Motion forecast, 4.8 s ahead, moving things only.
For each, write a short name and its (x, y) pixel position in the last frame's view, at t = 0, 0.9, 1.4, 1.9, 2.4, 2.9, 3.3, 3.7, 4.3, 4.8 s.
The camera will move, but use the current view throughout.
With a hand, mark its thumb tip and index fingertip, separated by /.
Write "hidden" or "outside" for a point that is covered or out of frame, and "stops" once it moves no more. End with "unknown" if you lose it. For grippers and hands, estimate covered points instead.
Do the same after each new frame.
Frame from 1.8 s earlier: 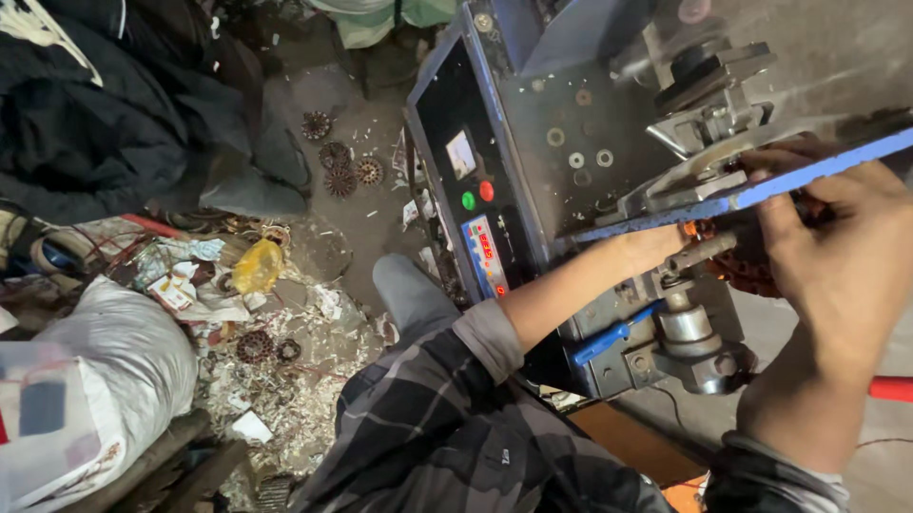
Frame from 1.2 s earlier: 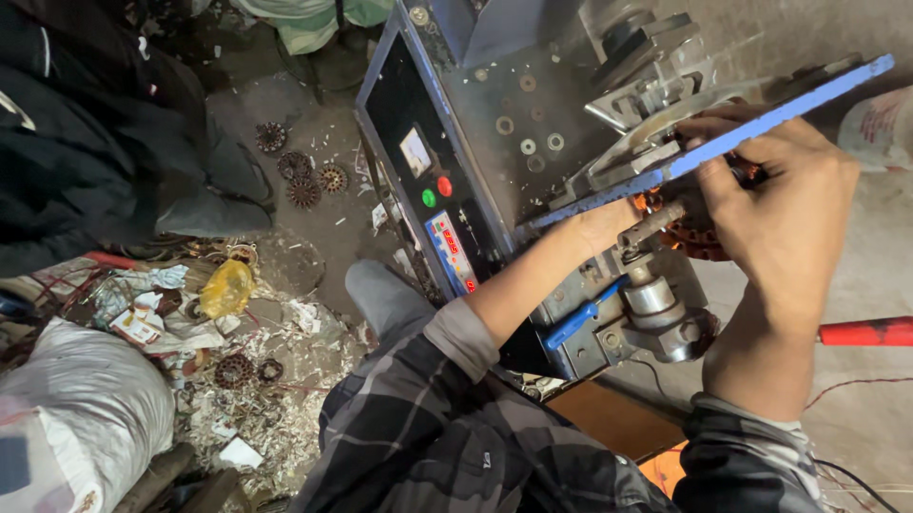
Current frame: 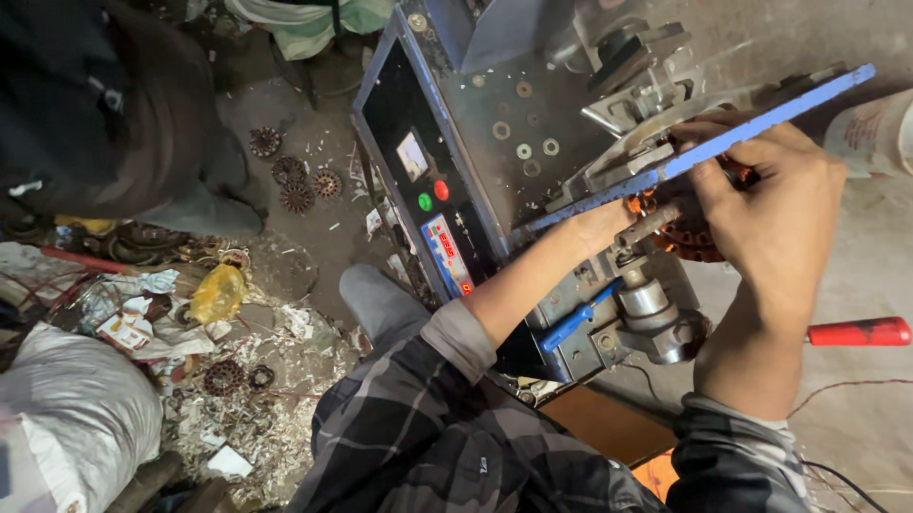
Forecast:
copper-wound motor stator: (709, 197) (703, 200) (700, 196) (701, 197) (701, 196) (693, 196) (690, 196) (690, 196) (689, 192) (691, 186)
left hand: (645, 162)/(668, 156) (625, 166)/(655, 156) (630, 168)/(649, 150) (624, 169)/(645, 151) (632, 166)/(665, 160) (633, 159)/(666, 148) (632, 160)/(660, 153) (633, 168)/(661, 156) (655, 161)/(676, 149) (634, 137)/(665, 127)
right hand: (693, 160)/(693, 125) (695, 160)/(692, 125) (689, 159)/(690, 122) (693, 164)/(694, 125) (693, 168)/(695, 132) (684, 158)/(682, 120) (684, 165)/(689, 127) (687, 161)/(695, 123) (681, 147)/(680, 121) (689, 151)/(686, 117)

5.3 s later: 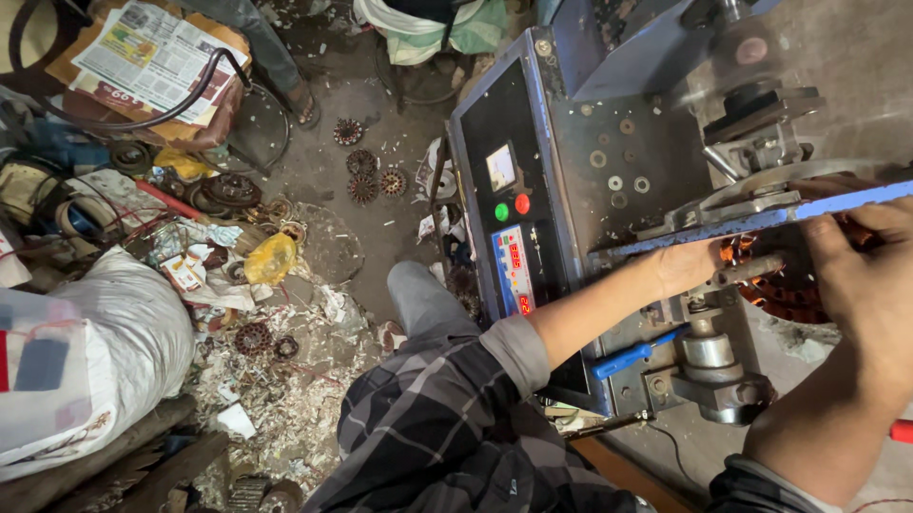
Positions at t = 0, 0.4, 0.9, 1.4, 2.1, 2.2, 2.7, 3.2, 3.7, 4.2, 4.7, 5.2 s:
left hand: (733, 205)/(782, 188) (738, 205)/(766, 193) (747, 204)/(772, 198) (763, 202)/(781, 186) (751, 199)/(774, 194) (741, 202)/(776, 197) (722, 213)/(756, 202) (735, 216)/(757, 207) (733, 214)/(758, 208) (739, 229)/(749, 210) (733, 211)/(755, 204) (620, 322)/(662, 308)
right hand: (808, 216)/(807, 185) (802, 217)/(814, 191) (806, 221)/(818, 187) (806, 213)/(815, 182) (806, 212)/(816, 179) (810, 215)/(813, 180) (805, 227)/(826, 194) (806, 218)/(821, 183) (812, 211)/(824, 178) (810, 215)/(820, 178) (811, 216)/(826, 183) (806, 218)/(819, 191)

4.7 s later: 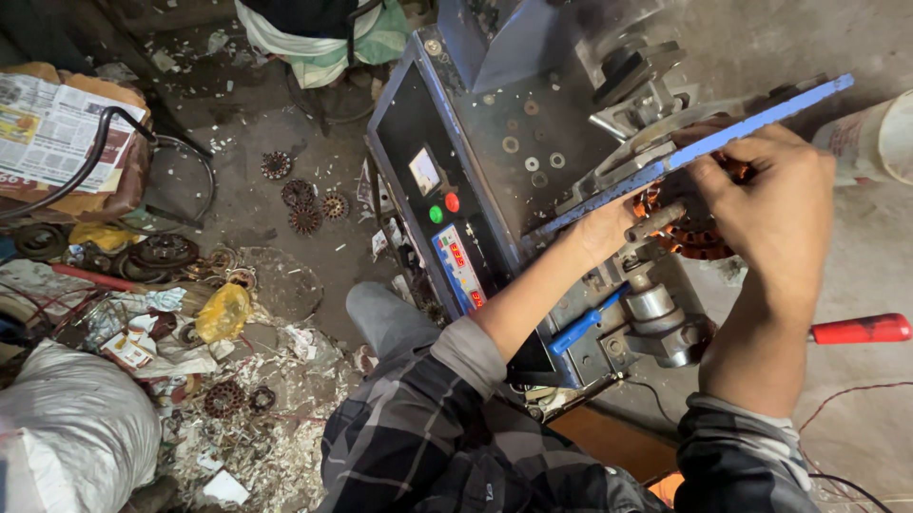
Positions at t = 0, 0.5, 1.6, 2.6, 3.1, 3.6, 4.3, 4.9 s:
copper-wound motor stator: (703, 195) (699, 202) (705, 196) (702, 190) (694, 216) (680, 222) (715, 199) (698, 189)
bent metal winding arm: hidden hidden (576, 59) (560, 42) stops
left hand: (642, 169)/(661, 158) (556, 298)/(593, 275) (550, 78)/(560, 29) (680, 219)/(654, 161) (672, 241)/(676, 179) (660, 253)/(643, 178) (665, 242)/(642, 164) (654, 233)/(626, 169)
right hand: (694, 161)/(699, 129) (693, 163)/(698, 136) (692, 160)/(687, 128) (701, 142)/(708, 120) (684, 201)/(733, 181) (678, 216)/(735, 181) (716, 178)/(734, 141) (693, 160)/(717, 138)

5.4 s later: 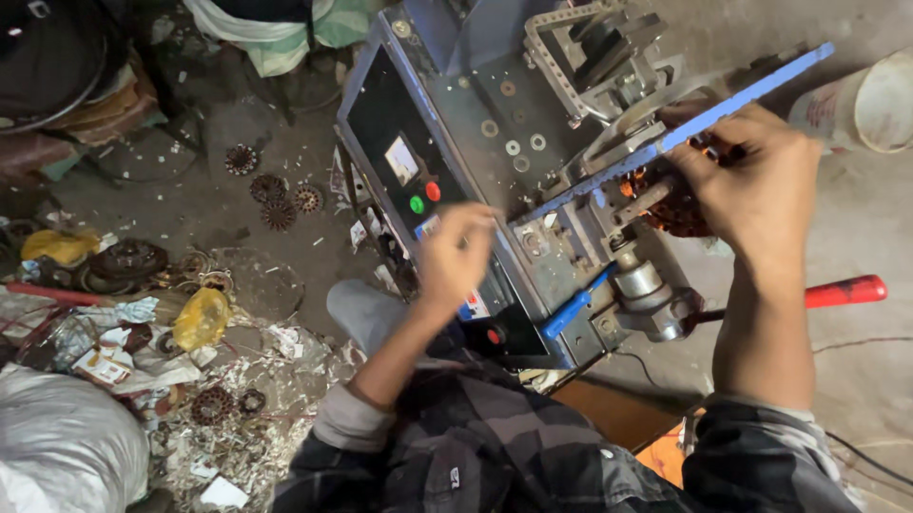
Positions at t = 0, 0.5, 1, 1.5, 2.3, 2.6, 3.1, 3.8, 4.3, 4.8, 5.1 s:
left hand: (487, 226)/(490, 213) (408, 218)/(417, 206) (541, 244)/(572, 238) (619, 152)/(637, 146) (618, 155)/(641, 151) (631, 152)/(651, 143) (623, 146)/(644, 131) (627, 152)/(640, 142) (640, 142)/(652, 124) (629, 142)/(644, 128) (626, 152)/(640, 131)

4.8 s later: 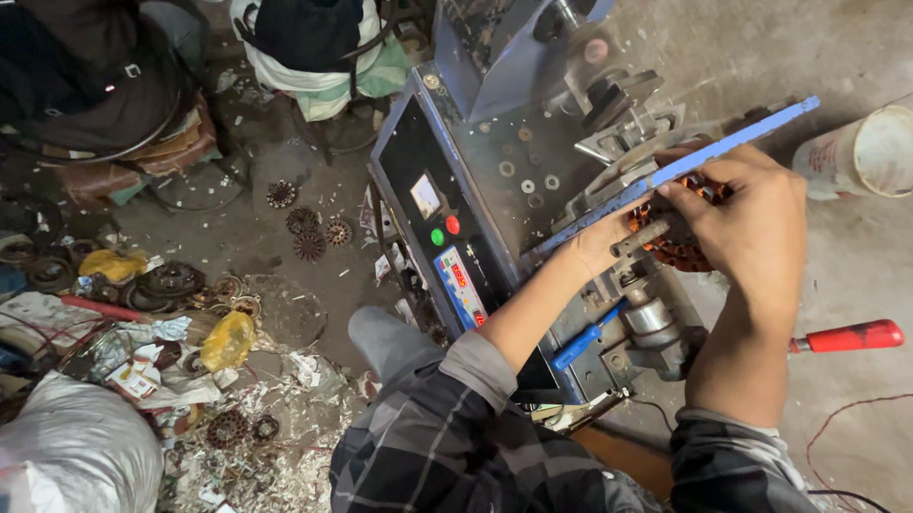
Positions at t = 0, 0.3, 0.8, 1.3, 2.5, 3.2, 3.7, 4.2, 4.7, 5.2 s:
left hand: (643, 187)/(658, 175) (639, 196)/(654, 177) (654, 200)/(674, 165) (665, 189)/(680, 164) (663, 165)/(692, 160) (644, 180)/(665, 164) (639, 190)/(665, 171) (657, 198)/(667, 178) (632, 188)/(658, 174) (648, 188)/(666, 173)
right hand: (666, 187)/(674, 155) (665, 185)/(672, 145) (674, 185)/(690, 161) (674, 192)/(683, 153) (693, 167)/(685, 173) (668, 190)/(675, 153) stops

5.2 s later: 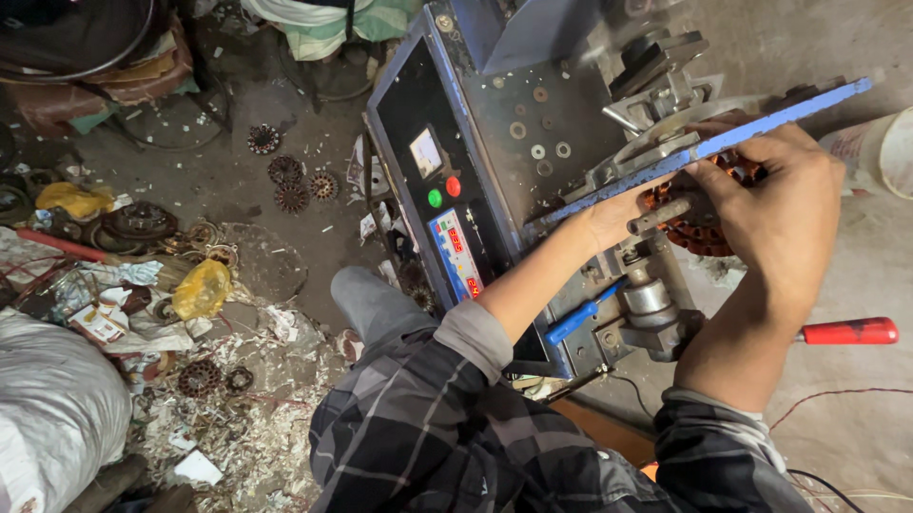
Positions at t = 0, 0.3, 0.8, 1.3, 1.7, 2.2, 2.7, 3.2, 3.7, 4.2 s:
left hand: (660, 164)/(680, 150) (668, 178)/(679, 156) (673, 182)/(682, 159) (656, 164)/(676, 149) (660, 164)/(682, 153) (660, 160)/(685, 153) (655, 161)/(680, 152) (670, 170)/(689, 156) unknown

